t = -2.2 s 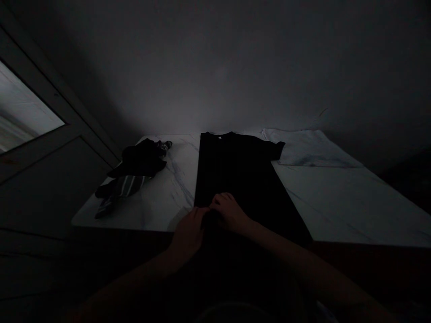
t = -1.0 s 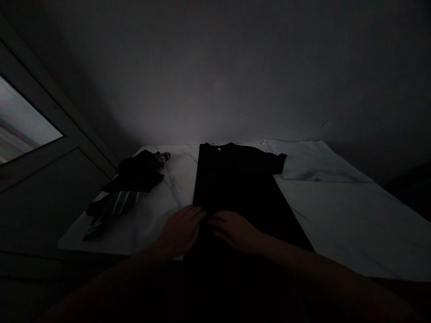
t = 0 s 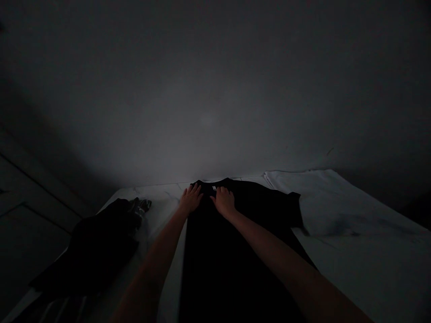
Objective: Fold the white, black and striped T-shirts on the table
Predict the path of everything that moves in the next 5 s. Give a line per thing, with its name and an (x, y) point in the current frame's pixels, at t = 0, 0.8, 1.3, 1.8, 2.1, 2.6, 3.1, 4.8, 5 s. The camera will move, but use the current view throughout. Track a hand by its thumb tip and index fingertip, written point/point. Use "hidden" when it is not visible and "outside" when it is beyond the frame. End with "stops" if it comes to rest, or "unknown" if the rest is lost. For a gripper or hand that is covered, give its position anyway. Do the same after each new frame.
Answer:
black T-shirt with white neck label: (236, 247) (234, 250) (243, 257) (245, 263) (245, 271) (249, 289) (234, 292) (229, 273) (227, 272)
left hand: (202, 195)/(201, 187) (205, 194)/(205, 185) (255, 194)/(257, 191) (280, 192)/(275, 188) (267, 188)/(262, 185) (247, 180)/(243, 177) unknown
right hand: (212, 196)/(216, 190) (209, 206)/(208, 196) (295, 195)/(300, 189) (283, 188)/(279, 185) (287, 215)/(290, 208) (301, 257)/(300, 251) (254, 265)/(248, 255) (226, 219)/(225, 210) (231, 220)/(226, 218)

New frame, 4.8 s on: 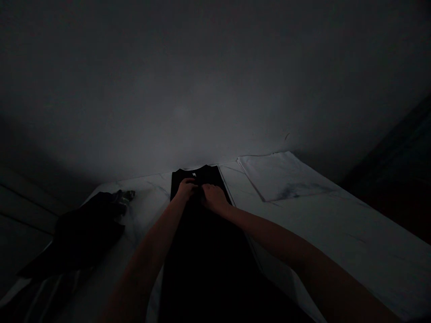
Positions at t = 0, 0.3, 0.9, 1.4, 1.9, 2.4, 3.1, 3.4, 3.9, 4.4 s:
black T-shirt with white neck label: (205, 238) (205, 239) (205, 239) (205, 238) (204, 236) (206, 244) (209, 257) (209, 264) (211, 264) (211, 261)
right hand: (202, 198)/(202, 191) (206, 198)/(203, 197) (204, 198)/(205, 189) (206, 202)/(205, 200) (200, 194)/(200, 184) (224, 201)/(218, 193) (255, 286)/(254, 271) (275, 321)/(266, 291) outside outside

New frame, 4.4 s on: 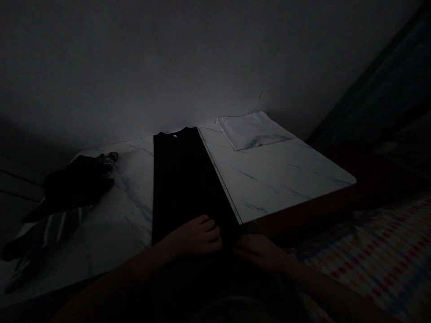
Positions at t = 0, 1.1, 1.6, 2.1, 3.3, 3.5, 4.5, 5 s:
black T-shirt with white neck label: (187, 188) (186, 190) (183, 192) (178, 182) (187, 172) (186, 170) (183, 167) (185, 167)
left hand: (214, 241)/(218, 242) (167, 257)/(187, 252) (161, 292)/(187, 275) (143, 193)/(152, 194) (158, 146)/(158, 143) (154, 146)/(156, 141) (160, 160)/(154, 156) (166, 155)/(164, 145)
right hand: (240, 253)/(230, 251) (238, 241)/(212, 237) (246, 257)/(216, 248) (209, 159)/(213, 170) (194, 136)/(197, 135) (195, 135)/(196, 131) (199, 151)/(202, 145) (201, 146)/(201, 144)

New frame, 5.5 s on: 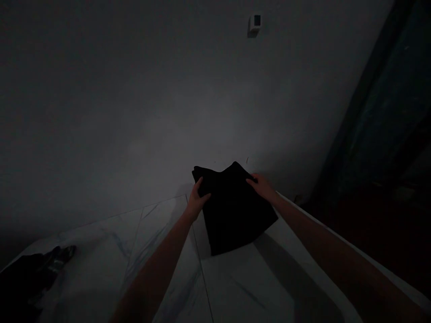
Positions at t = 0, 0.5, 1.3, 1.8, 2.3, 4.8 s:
black T-shirt with white neck label: (232, 206) (242, 202) (242, 203) (243, 209) stops
plain black T-shirt: (20, 287) (20, 287) (20, 287) (20, 287) (20, 287) (155, 257)
left hand: (210, 194)/(203, 176) (225, 205)/(216, 195) (233, 228)/(224, 216) (236, 227)/(229, 216) (77, 258)/(83, 249) (67, 279)/(67, 270)
right hand: (246, 179)/(245, 178) (258, 189)/(259, 189) (265, 199)/(267, 199) unknown

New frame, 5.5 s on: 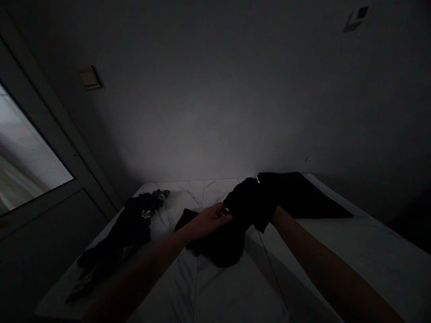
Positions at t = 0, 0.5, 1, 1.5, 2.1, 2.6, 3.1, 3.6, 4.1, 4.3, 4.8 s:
plain black T-shirt: (229, 226) (224, 229) (221, 234) (229, 233) (221, 220) (222, 220) (222, 217) (221, 218) (222, 219) stops
left hand: (231, 218)/(233, 215) (225, 199)/(220, 200) (225, 200)/(217, 198) (215, 226)/(215, 219) (213, 186)/(214, 183) (212, 190)/(213, 185) (214, 188)/(217, 189) (215, 193)/(207, 187) (218, 190)/(216, 188) stops

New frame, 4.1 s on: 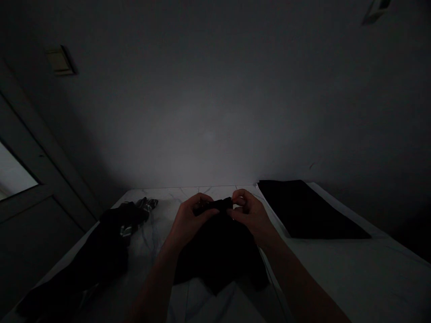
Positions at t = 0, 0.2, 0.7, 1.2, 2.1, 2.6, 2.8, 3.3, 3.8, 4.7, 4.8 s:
plain black T-shirt: (220, 247) (220, 249) (220, 249) (219, 248) (217, 249) (223, 245) (216, 221) (198, 159) (195, 147) (237, 294) (233, 292)
left hand: (217, 210)/(213, 206) (218, 211)/(216, 209) (216, 210)/(216, 208) (212, 205)/(211, 206) (214, 212)/(220, 209) (193, 219)/(189, 216) (175, 204)/(172, 199) (122, 78)/(127, 84) (117, 69)/(121, 76) (79, 97)/(96, 122) (129, 144)/(131, 153)
right hand: (224, 211)/(231, 201) (225, 207)/(223, 195) (221, 212)/(225, 211) (226, 209)/(227, 208) (230, 209)/(227, 210) (255, 187)/(254, 188) (270, 160)/(269, 162) (292, 73)/(289, 75) (307, 74)/(296, 74) (424, 62)/(392, 80) (336, 124)/(324, 129)

